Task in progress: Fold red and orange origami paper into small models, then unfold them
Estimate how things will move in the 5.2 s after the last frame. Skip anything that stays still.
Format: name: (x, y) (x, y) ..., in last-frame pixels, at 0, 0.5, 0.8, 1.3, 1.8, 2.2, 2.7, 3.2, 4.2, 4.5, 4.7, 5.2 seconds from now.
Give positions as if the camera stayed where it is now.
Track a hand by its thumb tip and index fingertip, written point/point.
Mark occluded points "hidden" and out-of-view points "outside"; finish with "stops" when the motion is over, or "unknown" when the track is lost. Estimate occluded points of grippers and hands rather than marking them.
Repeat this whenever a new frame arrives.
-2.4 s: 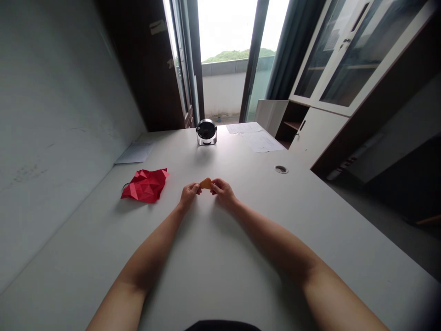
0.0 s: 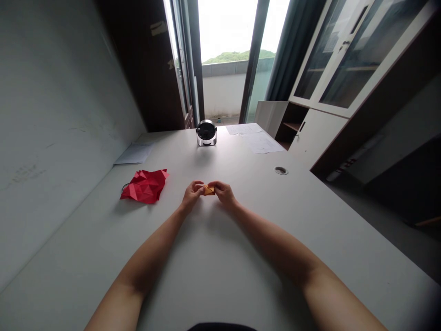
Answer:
left hand: (205, 188)/(204, 185) (204, 188)/(204, 188) (205, 189)/(206, 189) (201, 187)/(202, 187) (196, 183)/(196, 184) (198, 185)/(198, 186) (193, 183)/(194, 184) (190, 184)/(191, 182) (207, 192)/(206, 194) (204, 190)/(206, 191) (202, 187)/(202, 186) (200, 184)/(201, 183)
right hand: (213, 188)/(209, 186) (210, 189)/(208, 188) (210, 188)/(208, 190) (211, 188)/(210, 190) (213, 191)/(212, 192) (208, 193)/(205, 190) (206, 195)/(208, 195) (212, 188)/(213, 192) (209, 191)/(210, 193) (210, 189)/(211, 192) (211, 187)/(212, 189) (212, 186)/(212, 186)

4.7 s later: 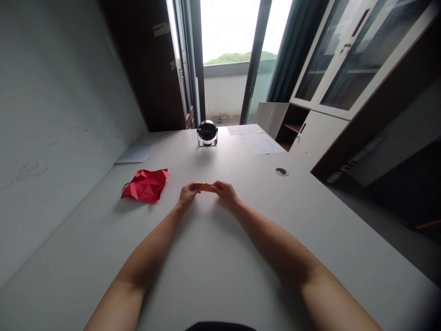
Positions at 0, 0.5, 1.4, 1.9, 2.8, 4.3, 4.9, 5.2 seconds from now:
orange origami paper: (206, 188) (206, 185) (207, 188) (208, 186) (206, 185) (249, 167) stops
left hand: (202, 187)/(203, 186) (201, 184)/(202, 183) (204, 187)/(205, 192) (205, 187)/(203, 192) (205, 189)/(205, 191) (179, 176)/(180, 177) (157, 186)/(157, 183) (159, 182)/(159, 177)
right hand: (211, 187)/(213, 189) (212, 186)/(213, 186) (210, 189)/(207, 189) (210, 189)/(208, 188) (213, 186)/(211, 187) (241, 170)/(240, 171) (218, 183)/(217, 185) (219, 183)/(217, 185)

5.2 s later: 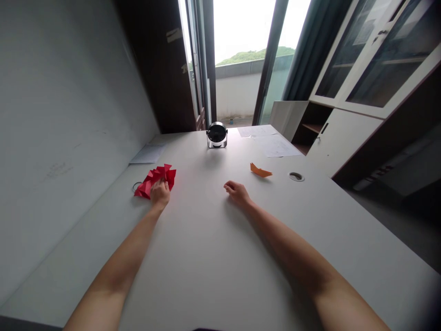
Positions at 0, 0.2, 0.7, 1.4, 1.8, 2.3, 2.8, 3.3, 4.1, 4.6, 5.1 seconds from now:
red origami paper: (157, 180) (171, 181) (207, 182) (215, 191) (214, 191) (217, 192) (213, 194) (213, 198) (211, 190) (217, 192) (218, 191)
left hand: (168, 182)/(168, 178) (188, 185)/(190, 178) (209, 193)/(208, 183) (207, 197)/(203, 182) (203, 195)/(203, 184) (204, 193)/(205, 187) (205, 192)/(205, 183) (203, 190)/(203, 185) (197, 184)/(197, 186) (209, 191)/(211, 188) (211, 199)/(209, 184)
right hand: (226, 186)/(225, 188) (230, 183)/(228, 185) (231, 183)/(227, 183) (221, 200)/(220, 184) (222, 198)/(220, 185) (226, 191)/(224, 192) (220, 197)/(219, 183) (224, 194)/(223, 194) (226, 185)/(227, 179) (226, 189)/(224, 181) (228, 187)/(223, 182)

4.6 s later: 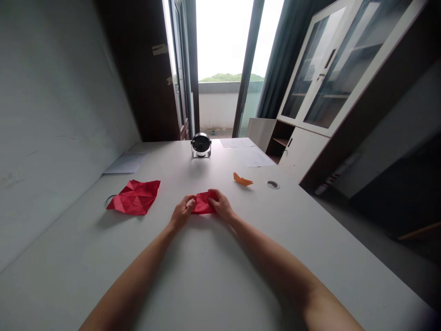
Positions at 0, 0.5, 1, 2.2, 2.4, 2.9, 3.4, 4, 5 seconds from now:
red origami paper: (203, 203) (204, 202) (202, 200) (196, 205) (196, 207) (195, 211) (198, 208) (195, 199) (201, 199)
left hand: (195, 202)/(197, 198) (197, 210)/(195, 195) (197, 205)/(200, 201) (195, 202)/(193, 194) (195, 202)/(196, 199) (192, 201)/(192, 205) (190, 200)/(191, 204) (189, 201)/(188, 204) (191, 200)/(191, 199)
right hand: (212, 200)/(209, 191) (213, 197)/(209, 192) (213, 195)/(210, 192) (207, 202)/(207, 205) (206, 203)/(207, 207) (205, 204)/(209, 210) (214, 194)/(214, 200) (201, 212)/(198, 214) (208, 199)/(205, 201)

